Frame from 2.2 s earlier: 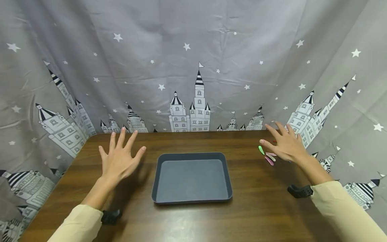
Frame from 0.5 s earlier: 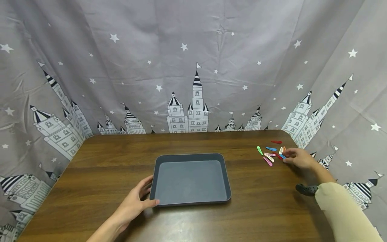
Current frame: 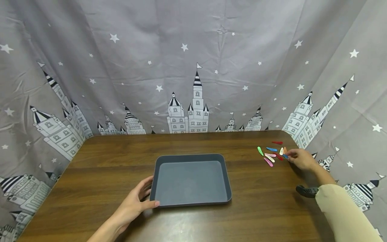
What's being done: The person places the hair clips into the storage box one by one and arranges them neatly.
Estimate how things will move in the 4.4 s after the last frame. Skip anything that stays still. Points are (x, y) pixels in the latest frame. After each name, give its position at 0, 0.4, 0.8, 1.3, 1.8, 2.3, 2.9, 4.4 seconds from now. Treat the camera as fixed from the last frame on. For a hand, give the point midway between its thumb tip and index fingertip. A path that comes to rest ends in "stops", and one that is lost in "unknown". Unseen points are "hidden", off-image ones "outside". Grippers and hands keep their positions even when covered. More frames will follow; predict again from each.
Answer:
blue hair clip: (285, 157) (284, 156) (276, 153) (265, 152) (251, 151) (234, 155) (210, 155) (165, 172)
right hand: (279, 157) (277, 157) (268, 155) (257, 153) (243, 151) (226, 153) (203, 153) (159, 169)

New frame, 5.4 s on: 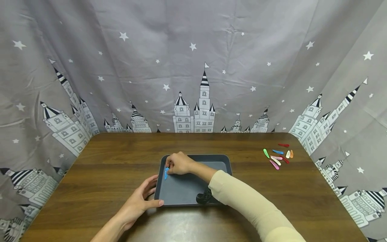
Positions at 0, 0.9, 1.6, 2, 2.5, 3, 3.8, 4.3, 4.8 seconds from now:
bright pink hair clip: (275, 165) (275, 165) (275, 165) (275, 165) (275, 165) (275, 165) (273, 163) (274, 162) (269, 157)
right hand: (161, 170) (176, 165) (199, 160) (215, 156) (235, 153) (254, 154) (263, 163) (265, 162) (259, 157)

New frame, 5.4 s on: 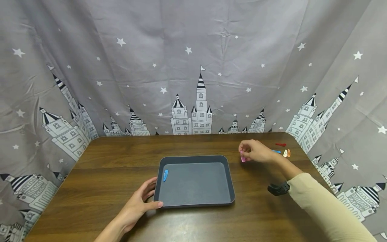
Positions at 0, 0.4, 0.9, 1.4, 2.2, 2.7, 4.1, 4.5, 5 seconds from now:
bright pink hair clip: (242, 157) (226, 157) (213, 157) (203, 160) (192, 162) (186, 166) (171, 177) stops
right hand: (233, 154) (216, 155) (203, 156) (193, 160) (185, 162) (178, 167) (163, 177) (165, 173) (166, 172)

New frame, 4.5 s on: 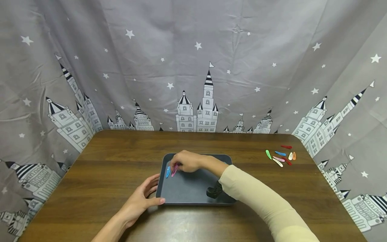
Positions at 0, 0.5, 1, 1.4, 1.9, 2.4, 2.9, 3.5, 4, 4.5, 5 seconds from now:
right hand: (168, 170) (169, 169) (168, 169) (168, 169) (174, 163) (189, 156) (210, 151) (233, 147) (252, 144) (269, 147) (280, 159)

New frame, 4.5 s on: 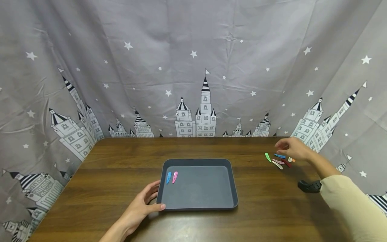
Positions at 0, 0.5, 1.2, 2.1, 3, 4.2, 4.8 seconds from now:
red hair clip: (287, 163) (287, 163) (287, 162) (287, 158) (264, 154) (220, 162) (199, 171)
right hand: (268, 150) (279, 162) (279, 163) (280, 160) (256, 155) (213, 161) (193, 169)

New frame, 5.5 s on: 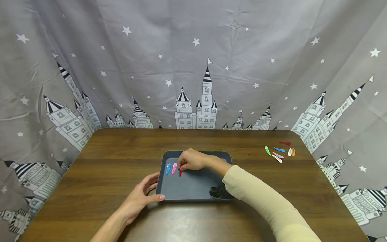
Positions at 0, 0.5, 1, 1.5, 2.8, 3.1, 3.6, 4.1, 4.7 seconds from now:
right hand: (173, 169) (170, 168) (175, 164) (187, 159) (236, 149) (245, 149) (253, 149) (267, 154) (270, 161)

